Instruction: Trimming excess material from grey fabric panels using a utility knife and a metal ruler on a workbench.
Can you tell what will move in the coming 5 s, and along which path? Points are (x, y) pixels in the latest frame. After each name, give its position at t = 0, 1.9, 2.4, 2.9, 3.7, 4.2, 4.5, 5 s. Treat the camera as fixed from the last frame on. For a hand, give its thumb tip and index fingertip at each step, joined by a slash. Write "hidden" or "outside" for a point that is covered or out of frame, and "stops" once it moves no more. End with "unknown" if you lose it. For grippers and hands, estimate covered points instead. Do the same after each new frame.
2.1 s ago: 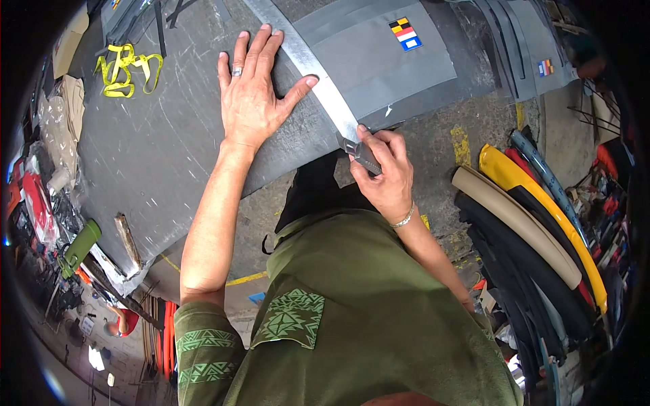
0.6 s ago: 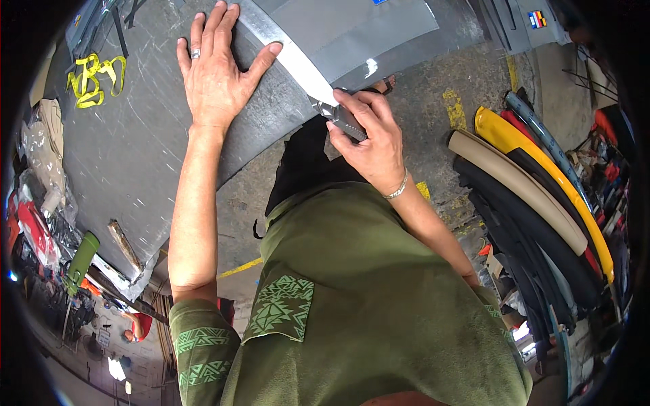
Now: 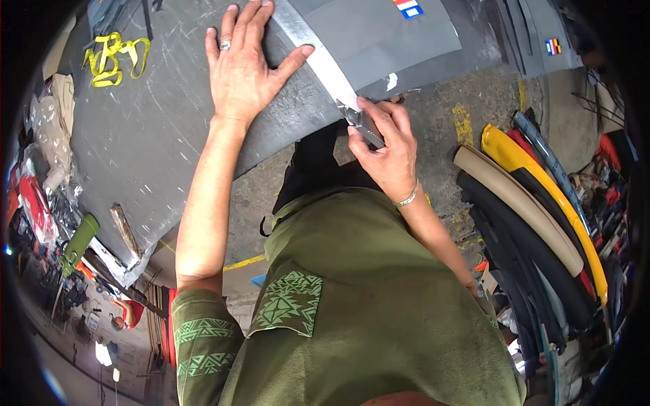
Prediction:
utility knife: (363, 126) (364, 128) hidden hidden (390, 96) (319, 25) (316, 24) (315, 22)
long metal ruler: (305, 43) hidden (297, 30) (306, 40) (320, 57) (319, 52) stops

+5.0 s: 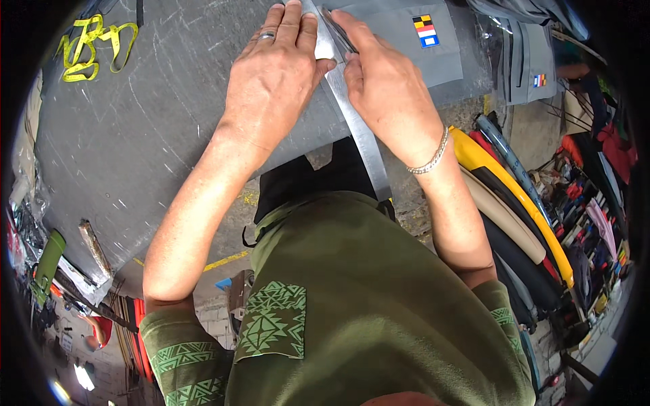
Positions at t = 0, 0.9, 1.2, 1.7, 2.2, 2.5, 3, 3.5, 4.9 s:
utility knife: (339, 33) (401, 50) (506, 19) outside outside outside outside outside hidden
long metal ruler: (331, 65) (337, 75) (342, 73) (344, 69) (347, 70) (344, 71) hidden hidden (339, 69)
right hand: (358, 63)/(342, 17) (378, 54)/(379, 4) (544, 71)/outside outside unknown

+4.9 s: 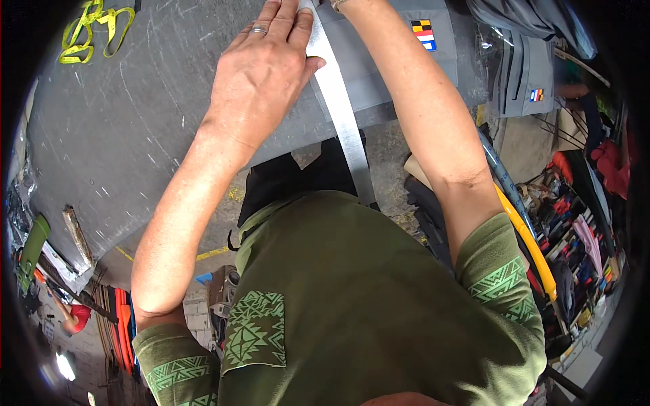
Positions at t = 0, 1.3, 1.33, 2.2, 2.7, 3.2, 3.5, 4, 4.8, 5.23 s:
utility knife: hidden (425, 142) (428, 142) (362, 34) (428, 23) (363, 32) (329, 42) outside outside outside
long metal ruler: (327, 67) (216, 27) stops
grey fabric panel with flag patch: (381, 56) (377, 43) (381, 44) (397, 74) (355, 70) (373, 77) (342, 80) (365, 86) (369, 84) (355, 85)
thin grey fabric strip: hidden hidden hidden (330, 41) (332, 5) hidden hidden hidden hidden hidden
left hand: (317, 61)/(302, 11) outside outside (311, 65)/(304, 40) (277, 79)/(283, 59) (301, 71)/(299, 53) (284, 76)/(281, 59) (276, 45)/(312, 47) (328, 31)/(331, 33) (322, 32)/(309, 35)

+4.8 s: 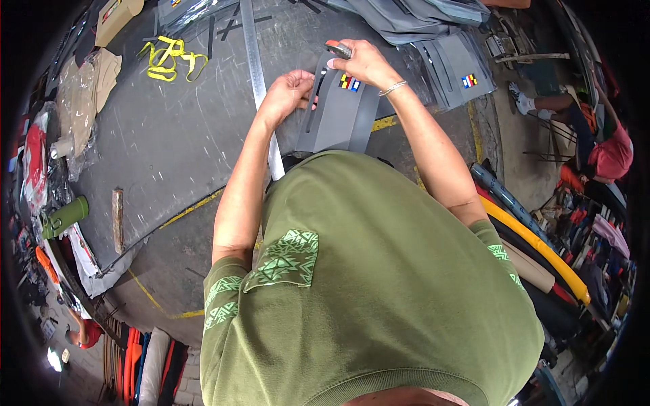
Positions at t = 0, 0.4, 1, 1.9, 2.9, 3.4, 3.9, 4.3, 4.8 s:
utility knife: (340, 50) (334, 53) (337, 52) (400, 138) (332, 75) stops
grey fabric panel with flag patch: (340, 104) (334, 107) (338, 104) (350, 86) (355, 79) stops
left hand: (316, 79)/(319, 81) (313, 80)/(308, 85) (292, 66)/(294, 78) (325, 77)/(323, 57) (317, 61)/(317, 48) unknown
right hand: (331, 65)/(338, 55) (326, 67)/(333, 54) (327, 55)/(330, 43) (396, 138)/(390, 147) (337, 90)/(337, 67) (336, 91)/(334, 68) (336, 92)/(334, 68) (336, 93)/(334, 70) (334, 89)/(335, 65)

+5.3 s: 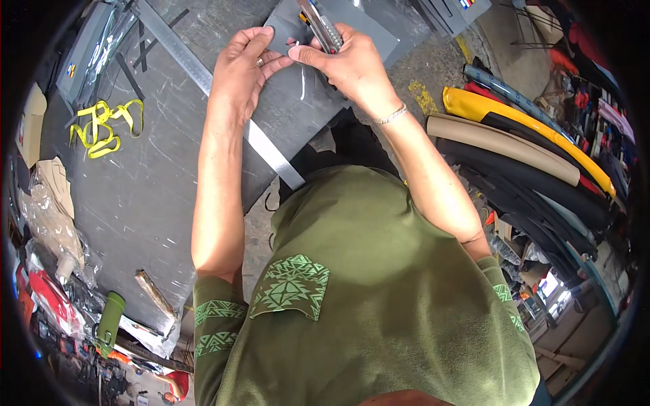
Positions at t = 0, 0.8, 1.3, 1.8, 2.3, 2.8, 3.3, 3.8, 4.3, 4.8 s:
utility knife: (323, 27) (322, 21) (307, 49) (300, 84) (300, 83) (299, 83) (298, 83) (314, 62) (288, 56) (347, 85)
grey fabric panel with flag patch: (333, 36) (294, 29) (303, 46) stops
left hand: (270, 30)/(275, 31) (263, 61)/(242, 62) (281, 88)/(273, 65) (289, 90)/(273, 72) (290, 91)/(282, 72) (289, 90)/(282, 71) unknown
right hand: (297, 56)/(319, 50) (319, 32)/(333, 23) (305, 71)/(308, 40) (312, 102)/(307, 74) (312, 103)/(307, 76) (312, 103)/(307, 75) (311, 103)/(307, 77) (311, 81)/(322, 62) (296, 65)/(291, 47) (320, 109)/(326, 97)

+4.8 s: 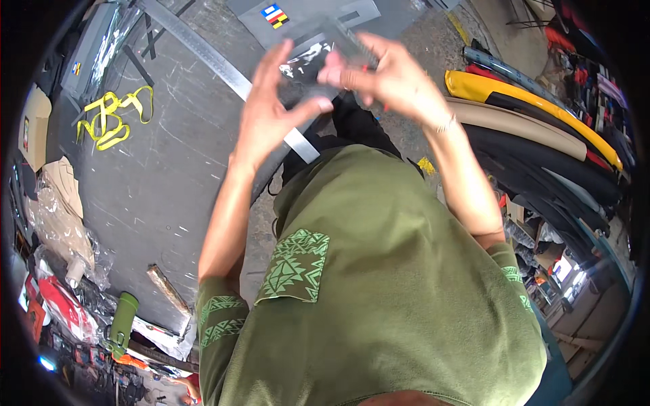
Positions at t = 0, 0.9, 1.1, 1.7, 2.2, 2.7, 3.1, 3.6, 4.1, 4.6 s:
utility knife: (355, 51) (392, 52) (368, 42) (373, 112) (353, 84) (428, 104) (420, 83) (379, 29) (388, 32) (392, 34)
long metal ruler: (229, 73) (229, 73) (229, 73) (240, 80) (354, 77) (381, 60) (354, 16) (322, 4) (335, 7) (345, 17)
left hand: (330, 103)/(293, 45) (262, 69)/(247, 52) (306, 101)/(292, 87) (294, 147)/(274, 154) (373, 133)/(363, 130) (338, 96)/(319, 65) (254, 118)/(217, 104) (227, 146)/(195, 151) (230, 148)/(197, 153) (242, 142)/(196, 153)
right hand: (332, 73)/(336, 65) (384, 64)/(384, 47) (378, 54)/(374, 31) (378, 123)/(361, 120) (353, 105)/(339, 101) (417, 102)/(416, 109) (409, 81)/(406, 86) (371, 34)/(370, 41) (377, 34)/(383, 46) (380, 35)/(385, 47)

